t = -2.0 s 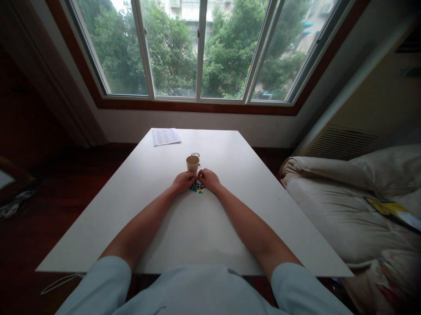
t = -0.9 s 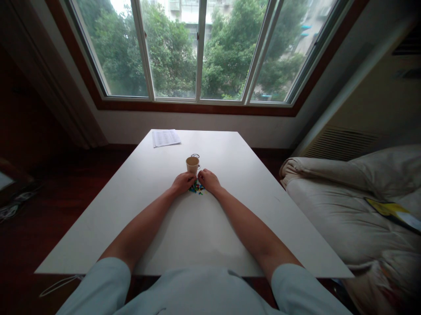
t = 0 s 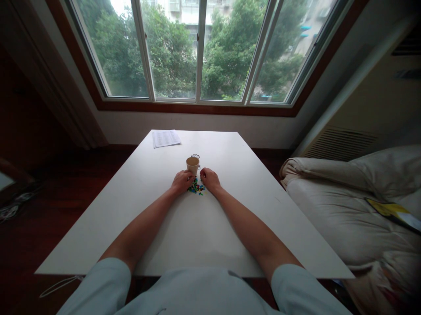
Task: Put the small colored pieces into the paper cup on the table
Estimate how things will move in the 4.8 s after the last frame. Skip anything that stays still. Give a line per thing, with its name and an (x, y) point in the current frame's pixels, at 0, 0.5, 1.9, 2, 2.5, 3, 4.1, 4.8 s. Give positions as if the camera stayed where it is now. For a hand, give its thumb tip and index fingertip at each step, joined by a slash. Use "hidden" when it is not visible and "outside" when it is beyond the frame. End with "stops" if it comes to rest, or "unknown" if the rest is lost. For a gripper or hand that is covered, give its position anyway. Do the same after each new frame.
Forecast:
right hand: (204, 176)/(201, 175) (207, 168)/(204, 168) (202, 160)/(199, 159) (206, 161)/(203, 160) (201, 181)/(201, 176) (203, 179)/(201, 180) stops

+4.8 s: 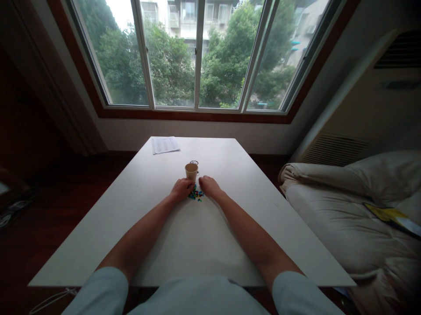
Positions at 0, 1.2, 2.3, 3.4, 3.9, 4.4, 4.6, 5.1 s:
right hand: (202, 183)/(201, 185) (203, 185)/(201, 184) (198, 173)/(195, 173) (194, 174)/(193, 176) (197, 172)/(193, 172) (197, 172)/(194, 171) (203, 171)/(200, 170) (206, 177)/(205, 177)

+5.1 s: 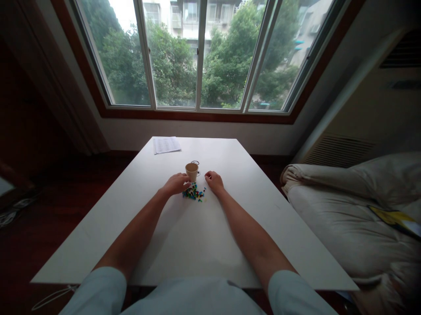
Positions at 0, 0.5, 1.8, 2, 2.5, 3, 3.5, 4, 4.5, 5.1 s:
left hand: (190, 185)/(191, 184) (186, 192)/(190, 186) (187, 191)/(192, 188) (189, 190)/(193, 189) (188, 181)/(191, 182) (189, 180)/(191, 180) (186, 179)/(189, 179) stops

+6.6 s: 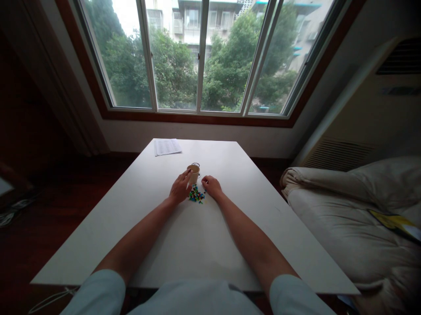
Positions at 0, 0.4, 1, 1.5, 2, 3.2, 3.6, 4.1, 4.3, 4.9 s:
left hand: (190, 184)/(193, 171) (191, 185)/(195, 171) (190, 183)/(193, 175) (185, 185)/(186, 186) (188, 186)/(188, 187) (188, 186)/(189, 188) (188, 186)/(189, 188) (187, 185)/(189, 185) (186, 182)/(188, 177) (187, 182)/(189, 171)
right hand: (204, 182)/(203, 182) (204, 182)/(203, 183) (202, 182)/(201, 183) (192, 193)/(194, 189) (195, 189)/(195, 189) (194, 188)/(196, 187) (196, 188)/(196, 187) (197, 186)/(197, 186) (199, 180)/(198, 181) (199, 180)/(198, 171)

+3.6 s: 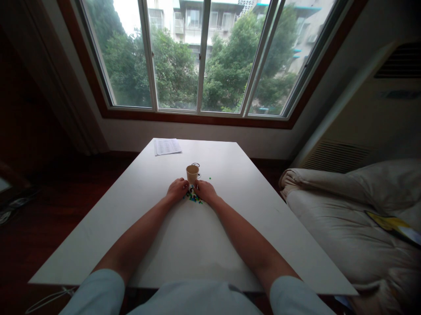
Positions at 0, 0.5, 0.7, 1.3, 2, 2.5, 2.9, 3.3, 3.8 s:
left hand: (188, 186)/(189, 188) (187, 185)/(189, 185) (186, 182)/(188, 177) (187, 183)/(189, 171) (191, 180)/(190, 173) (189, 178)/(188, 174) (188, 178)/(188, 171) stops
right hand: (196, 188)/(196, 187) (196, 186)/(197, 187) (199, 181)/(198, 181) (199, 180)/(198, 171) (196, 179)/(195, 177) (197, 178)/(197, 178) (199, 177)/(196, 175) stops

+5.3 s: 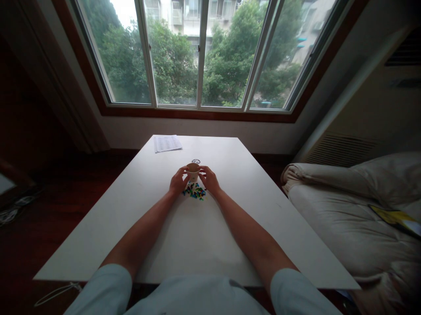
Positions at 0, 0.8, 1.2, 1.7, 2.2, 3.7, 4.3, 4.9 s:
right hand: (200, 174)/(198, 169) (200, 174)/(200, 175) (200, 173)/(200, 174) (204, 175)/(198, 173) (201, 173)/(199, 174) (196, 174)/(198, 178) stops

